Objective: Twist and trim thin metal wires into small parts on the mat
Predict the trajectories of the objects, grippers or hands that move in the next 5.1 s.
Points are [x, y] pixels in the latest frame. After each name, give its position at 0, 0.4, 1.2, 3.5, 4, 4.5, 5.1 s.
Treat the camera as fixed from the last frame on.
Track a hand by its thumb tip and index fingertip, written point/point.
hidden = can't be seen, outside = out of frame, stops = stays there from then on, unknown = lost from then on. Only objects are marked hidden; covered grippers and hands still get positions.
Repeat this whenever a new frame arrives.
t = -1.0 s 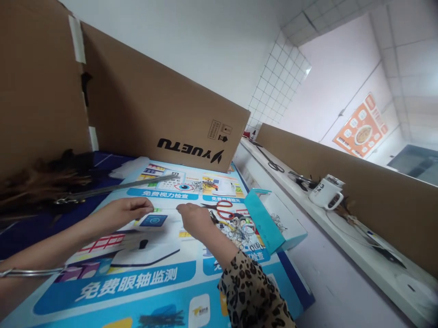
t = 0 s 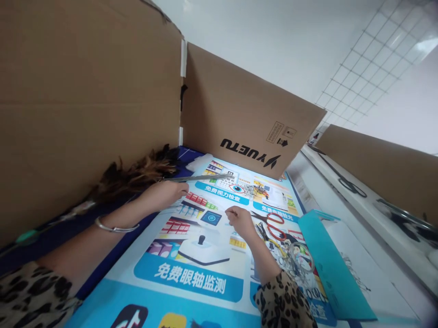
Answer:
thin metal wire: [205, 204] [199, 206] [211, 211] [212, 211] [216, 209] [211, 208] [208, 209]
right hand: [231, 213]/[225, 214] [227, 214]/[222, 216] [219, 212]/[219, 215] [231, 202]/[227, 206] [234, 202]/[230, 205] [231, 204]/[228, 205] [229, 205]/[227, 207]

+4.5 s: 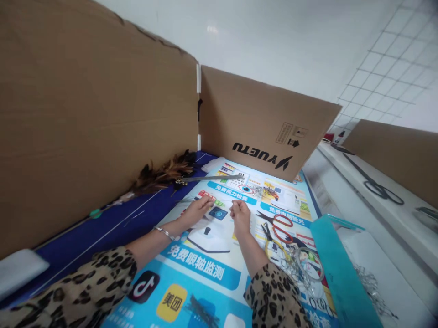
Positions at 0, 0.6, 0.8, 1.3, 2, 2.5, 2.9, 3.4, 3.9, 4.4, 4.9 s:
thin metal wire: [216, 203] [214, 204] [214, 203] [212, 204] [209, 205] [205, 206] [202, 205] stops
left hand: [216, 201]/[214, 205] [209, 206]/[208, 209] [208, 204]/[206, 209] [203, 205]/[208, 207] [196, 212]/[200, 215] [192, 207]/[197, 210] [179, 204]/[182, 208] [135, 206]/[125, 210] [135, 208]/[128, 208] [130, 201]/[128, 206] [130, 213]/[126, 209]
right hand: [234, 201]/[233, 202] [233, 201]/[232, 203] [232, 202]/[231, 204] [232, 200]/[231, 203] [226, 205]/[227, 207] [225, 207]/[227, 209] stops

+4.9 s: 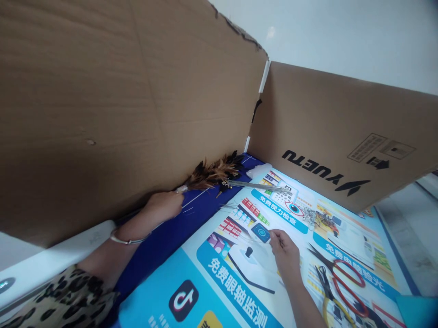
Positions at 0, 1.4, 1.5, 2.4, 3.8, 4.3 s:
left hand: [182, 208]/[179, 203] [187, 206]/[181, 205] [188, 205]/[181, 205] [192, 198]/[187, 200] [193, 205]/[189, 205] [193, 200]/[191, 197]

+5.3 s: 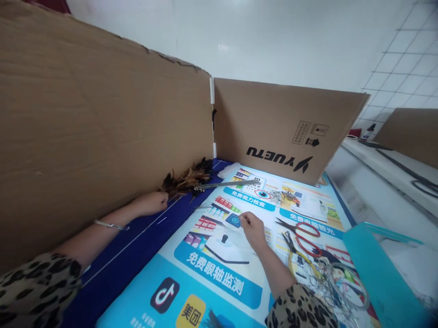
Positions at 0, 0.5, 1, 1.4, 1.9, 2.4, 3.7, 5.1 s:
thin metal wire: [220, 210] [241, 205] [242, 208] [235, 212] [235, 212] [230, 209] [248, 213] [248, 214]
right hand: [241, 216]/[239, 221] [254, 209]/[252, 213] [250, 209]/[249, 214] [239, 213]/[242, 218] [248, 209]/[248, 215] [232, 214]/[233, 221] [249, 206]/[244, 210] [250, 209]/[250, 210]

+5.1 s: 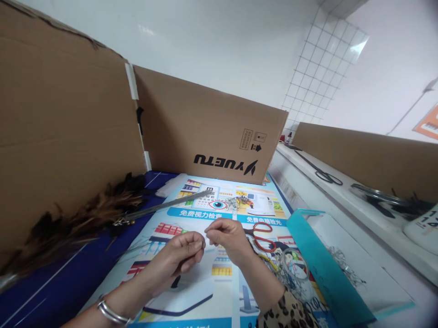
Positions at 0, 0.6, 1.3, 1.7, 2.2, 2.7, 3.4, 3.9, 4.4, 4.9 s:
left hand: [205, 240]/[200, 250] [205, 239]/[208, 247] [206, 244]/[201, 251] [201, 246]/[194, 254] [203, 245]/[203, 249] [202, 240]/[198, 247] [200, 241]/[196, 247] stops
right hand: [206, 233]/[207, 233] [223, 214]/[224, 218] [220, 217]/[222, 220] [215, 224]/[217, 228] [219, 221]/[221, 225] [220, 219]/[221, 222] [218, 220]/[219, 223] [229, 216]/[228, 216] unknown

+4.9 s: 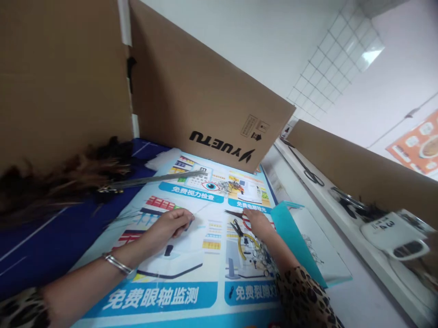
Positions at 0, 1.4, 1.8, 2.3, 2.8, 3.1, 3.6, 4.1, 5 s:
red-handled scissors: [244, 217] [211, 233] [212, 232] [212, 233] [212, 235] [213, 236] [213, 235] [212, 235] [218, 216]
thin metal wire: [198, 212] [198, 214] [199, 214] [199, 216] [197, 217] [199, 217] [199, 215] [199, 216] [204, 230]
left hand: [195, 215]/[190, 224] [198, 217]/[192, 225] [199, 216]/[193, 225] [199, 217]/[191, 226] [196, 220]/[190, 226] [197, 220]/[190, 228] [197, 220]/[191, 227] [198, 219]/[192, 227] [204, 225]/[201, 237]
right hand: [253, 223]/[243, 211] [206, 241]/[205, 237] [207, 240]/[207, 238] [206, 241]/[206, 239] [204, 245]/[211, 243] [204, 245]/[209, 243] [204, 244]/[206, 242] [203, 245]/[204, 241] [202, 215]/[209, 207]

